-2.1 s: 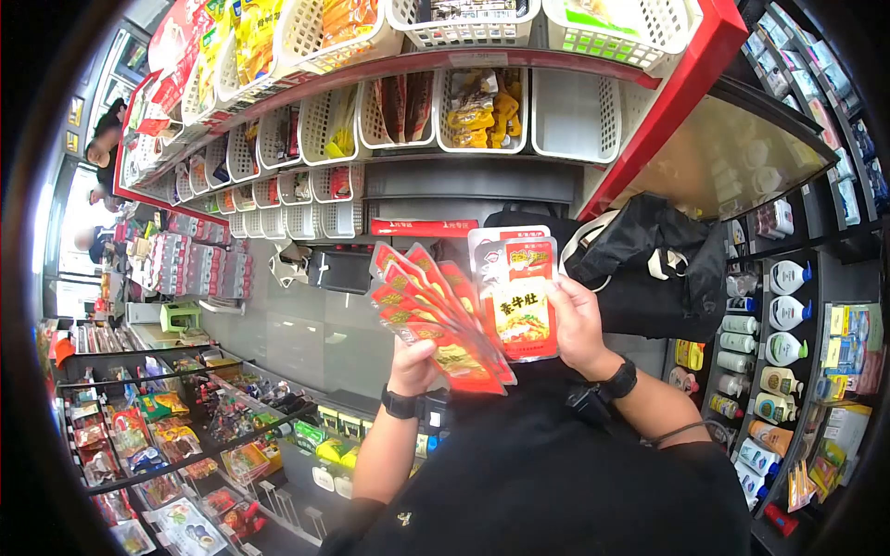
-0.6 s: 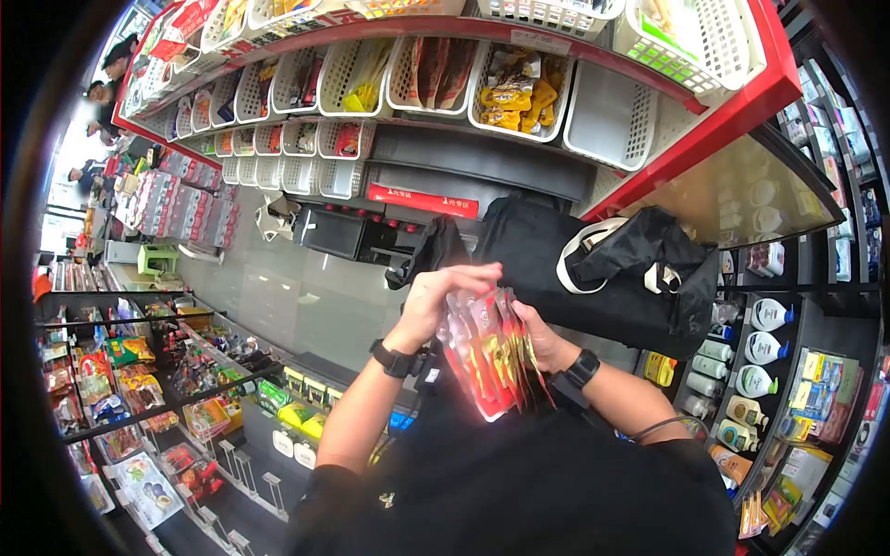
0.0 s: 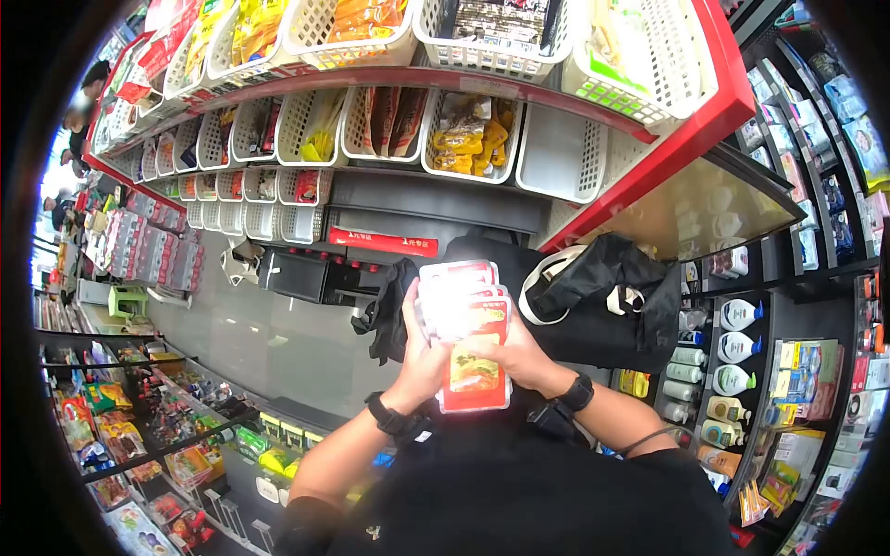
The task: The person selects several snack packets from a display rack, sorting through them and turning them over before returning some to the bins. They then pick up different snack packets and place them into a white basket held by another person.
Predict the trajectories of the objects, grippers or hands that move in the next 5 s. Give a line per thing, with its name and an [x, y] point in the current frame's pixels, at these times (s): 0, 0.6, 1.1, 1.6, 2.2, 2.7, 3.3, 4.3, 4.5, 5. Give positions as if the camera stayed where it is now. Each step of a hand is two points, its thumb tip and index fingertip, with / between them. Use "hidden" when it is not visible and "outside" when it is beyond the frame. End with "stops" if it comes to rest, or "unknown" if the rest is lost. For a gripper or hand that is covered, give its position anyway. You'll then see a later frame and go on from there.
stack of red snack packets: [467, 334] [565, 165] [559, 156] [555, 149] stops
bunch of yellow and silver snack packets: [464, 120] [464, 120] [464, 120] [464, 120] [450, 130] [435, 181] [356, 249] [349, 299] [354, 290] [330, 297]
left hand: [455, 337]/[422, 280] [555, 225]/[548, 153] [546, 204]/[548, 160] [349, 332]/[355, 325] [340, 337]/[344, 331] [396, 219]/[391, 178] [345, 241]/[351, 227] [308, 286]/[338, 269] [341, 295]/[357, 271] [326, 288]/[328, 269]
right hand: [469, 340]/[475, 297] [563, 141]/[593, 131] [549, 124]/[561, 122] [455, 139]/[472, 101] [441, 153]/[451, 125] [437, 212]/[479, 163] [464, 143]/[475, 132] [387, 324]/[386, 313] [373, 315]/[371, 305] [472, 152]/[480, 139]

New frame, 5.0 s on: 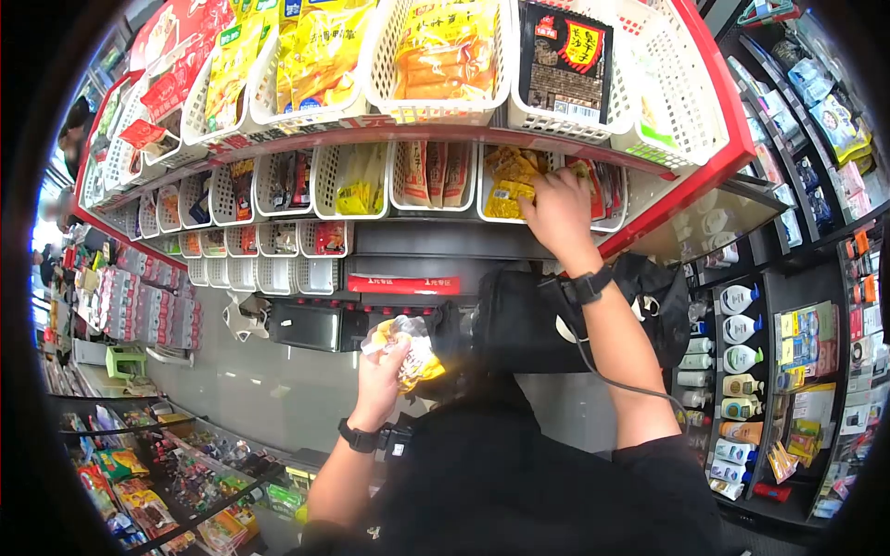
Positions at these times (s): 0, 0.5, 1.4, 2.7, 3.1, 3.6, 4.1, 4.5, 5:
bunch of yellow and silver snack packets: [406, 350] [420, 342] [429, 341] [426, 347] [427, 368] [398, 384] [406, 358] [428, 333] [407, 337]
left hand: [404, 342]/[399, 323] [406, 340]/[412, 319] [431, 365]/[419, 312] [449, 339]/[442, 329] [429, 352]/[426, 340] [382, 372]/[386, 362] [389, 342]/[395, 332] [418, 319]/[423, 299] [379, 315]/[412, 296]
right hand: [526, 199]/[531, 187] [503, 327]/[494, 323] [456, 378]/[447, 355] [431, 375]/[437, 326] [430, 393]/[423, 329] [523, 194]/[497, 180] [520, 278]/[513, 268] [460, 326]/[450, 311] [426, 309]/[425, 290]

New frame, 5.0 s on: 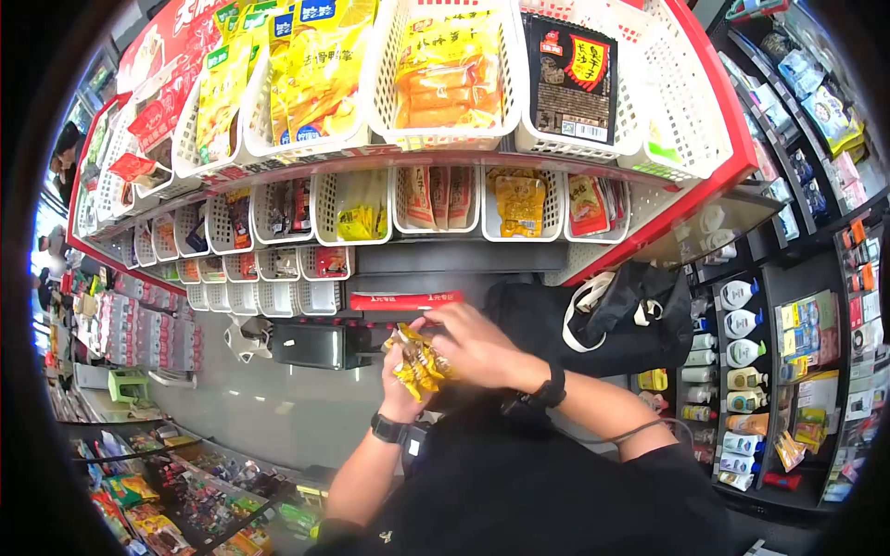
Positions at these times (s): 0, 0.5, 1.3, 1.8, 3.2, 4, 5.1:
bunch of yellow and silver snack packets: [419, 361] [392, 381] [448, 383] [442, 383] [387, 400] [432, 385] [426, 396]
left hand: [391, 343]/[422, 320] [354, 366]/[384, 347] [426, 366]/[444, 347] [404, 368]/[431, 347] [345, 397]/[381, 377] [398, 382]/[425, 350] [397, 383]/[429, 370]
right hand: [440, 337]/[437, 316] [532, 211]/[533, 192] [483, 381]/[466, 360] [496, 356]/[476, 350] [538, 202]/[532, 191] [471, 358]/[459, 349] [451, 372]/[450, 336]

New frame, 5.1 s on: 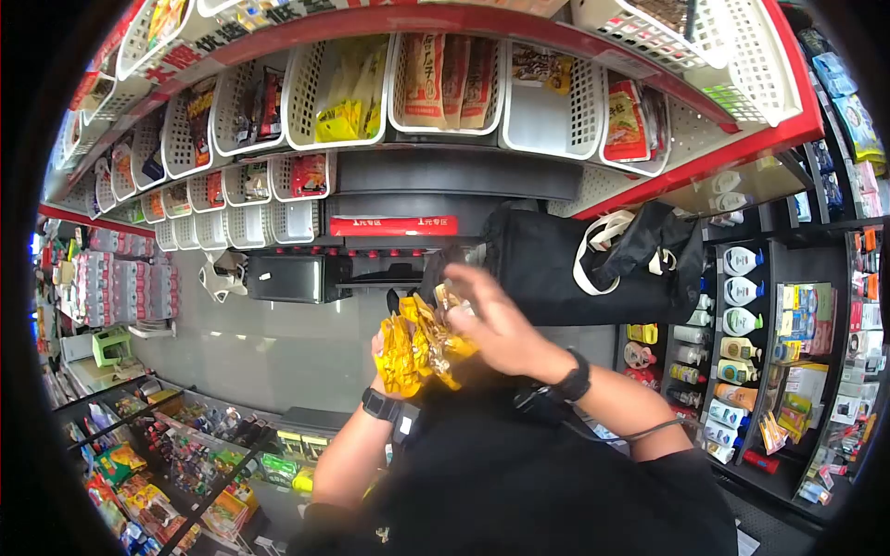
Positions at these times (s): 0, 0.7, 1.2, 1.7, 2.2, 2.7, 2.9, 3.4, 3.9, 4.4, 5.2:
bunch of yellow and silver snack packets: [420, 342] [427, 379] [433, 365] [444, 362] [443, 367] [439, 376] [443, 372] [443, 366] [445, 370] [437, 365] [440, 362]
yellow and silver snack packet: [541, 68] [532, 82] [527, 90] [536, 84] [543, 95] [541, 92] [544, 90] [546, 111] stops
left hand: [383, 324]/[422, 307] [393, 349]/[419, 338] [395, 346]/[426, 334] [406, 355]/[440, 337] [399, 370]/[436, 333] [402, 378]/[427, 347] [406, 375]/[431, 344] [406, 365]/[430, 339] [404, 372]/[435, 340] [396, 363]/[432, 331] [397, 366]/[433, 335]
right hand: [455, 314]/[455, 266] [537, 84]/[527, 51] [549, 99]/[529, 55] [559, 104]/[532, 56] [544, 118]/[526, 79] [555, 106]/[569, 74] [570, 98]/[579, 82] [594, 128]/[592, 120] [542, 72]/[534, 72] [608, 86]/[612, 71] [577, 99]/[571, 91]

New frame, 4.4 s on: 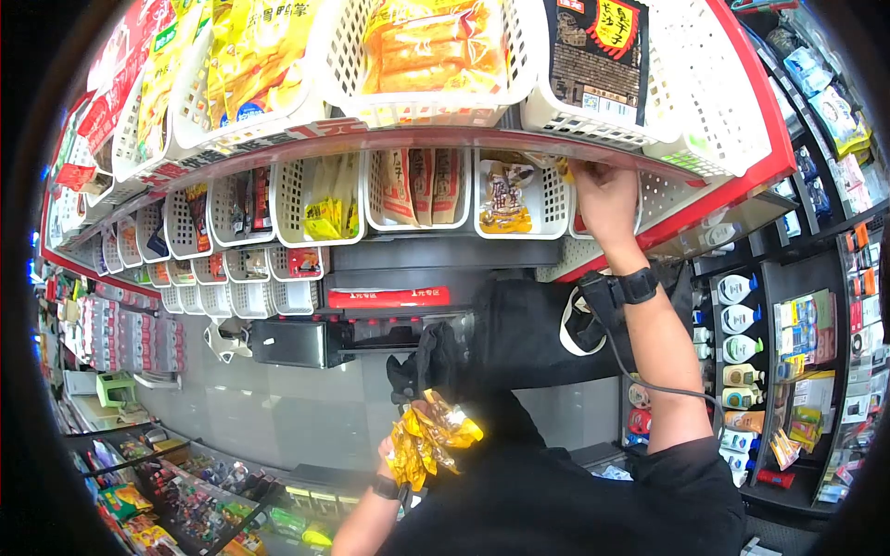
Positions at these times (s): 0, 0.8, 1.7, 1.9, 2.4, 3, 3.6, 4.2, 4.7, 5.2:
bunch of yellow and silver snack packets: [430, 436] [429, 437] [430, 431] [431, 430] [429, 429] [419, 419] [424, 334] [504, 224] [544, 279] [509, 352]
yellow and silver snack packet: [505, 196] [510, 198] [507, 198] [507, 198] [511, 201] [499, 203] [513, 168] hidden hidden hidden
left hand: [391, 436]/[424, 406] [392, 440]/[424, 410] [395, 436]/[428, 406] [394, 440]/[428, 407] [392, 434]/[423, 410] [377, 418]/[411, 400] [377, 328]/[421, 295] [523, 156]/[555, 164] [548, 174]/[567, 187] [543, 189]/[537, 182]
right hand: [571, 163]/[575, 145] [541, 182]/[537, 172] [522, 134]/[517, 129] [533, 134]/[526, 123] [537, 199]/[534, 183] [517, 224]/[501, 174] [510, 157]/[510, 118] [537, 153]/[529, 136] [527, 158]/[524, 141] [571, 159]/[561, 150]

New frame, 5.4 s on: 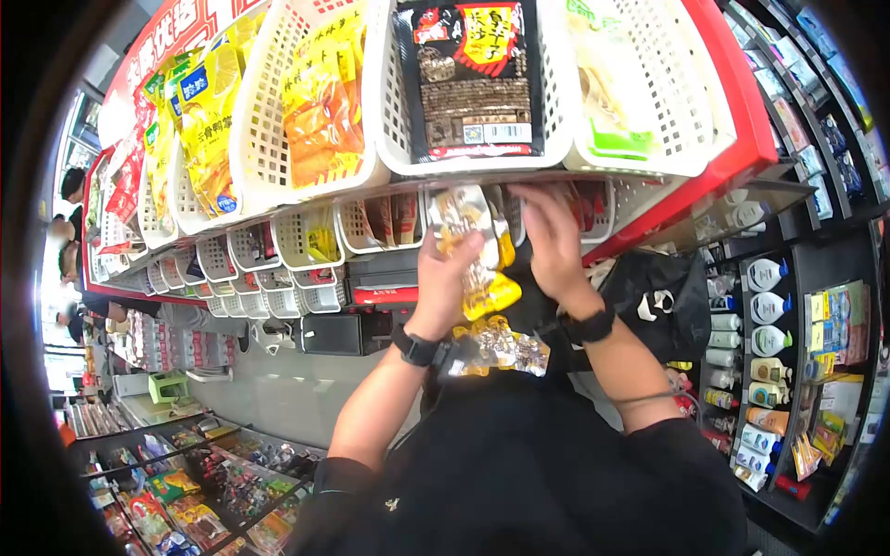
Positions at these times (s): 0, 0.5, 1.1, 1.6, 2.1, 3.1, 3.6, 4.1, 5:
bunch of yellow and silver snack packets: [498, 349] [498, 349] [498, 349] [498, 349] [498, 349] [498, 349] [498, 345] [498, 345] [478, 320]
small stack of yellow and silver snack packets: [473, 247] [463, 260] [414, 259] [465, 217] [473, 212] [462, 209] [464, 200] [470, 209] [470, 209]
left hand: [473, 235]/[466, 215] [435, 257]/[444, 237] [390, 261]/[394, 244] [447, 213]/[437, 195] [497, 257]/[482, 248] [497, 255]/[481, 252] [471, 345]/[471, 325] [489, 345]/[475, 318] [460, 334]/[458, 310]
right hand: [517, 219]/[513, 191] [484, 302]/[491, 238] [476, 209]/[487, 187] [472, 204]/[475, 167] [449, 186]/[436, 166] [472, 221]/[450, 197] [489, 200]/[477, 178] [530, 353]/[531, 332] [516, 313]/[509, 311]

